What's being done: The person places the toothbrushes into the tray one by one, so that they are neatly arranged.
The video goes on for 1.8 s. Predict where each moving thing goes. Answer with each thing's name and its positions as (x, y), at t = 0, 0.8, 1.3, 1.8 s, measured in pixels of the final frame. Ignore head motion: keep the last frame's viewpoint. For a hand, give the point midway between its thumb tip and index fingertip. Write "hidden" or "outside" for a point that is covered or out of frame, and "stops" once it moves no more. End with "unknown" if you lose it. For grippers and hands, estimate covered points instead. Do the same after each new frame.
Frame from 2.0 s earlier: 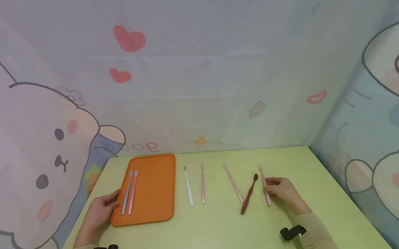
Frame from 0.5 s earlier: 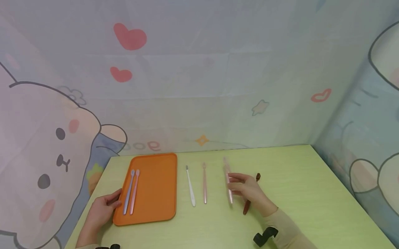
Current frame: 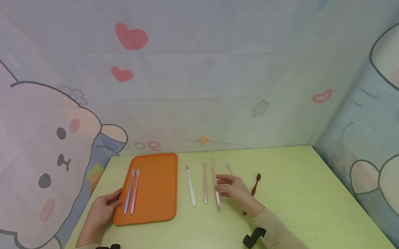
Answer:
pink toothbrush: (216, 183) (193, 186) (174, 187) hidden
right hand: (214, 178) (192, 182) (174, 183) unknown

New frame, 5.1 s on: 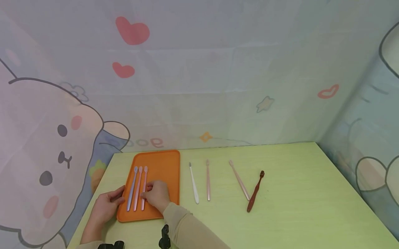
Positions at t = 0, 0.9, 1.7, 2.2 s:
right hand: (145, 186) (148, 184) (157, 180) unknown

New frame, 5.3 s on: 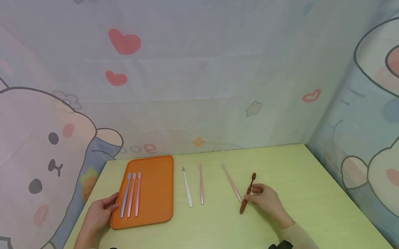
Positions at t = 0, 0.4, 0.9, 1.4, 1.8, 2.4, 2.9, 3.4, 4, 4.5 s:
dark red toothbrush: (248, 193) (248, 193) (251, 193) (251, 193) (251, 193) (251, 193) (251, 190) (240, 185) (219, 182) hidden
right hand: (244, 187) (244, 187) (246, 187) (245, 187) (245, 187) (246, 187) (245, 185) (235, 180) (215, 177) unknown

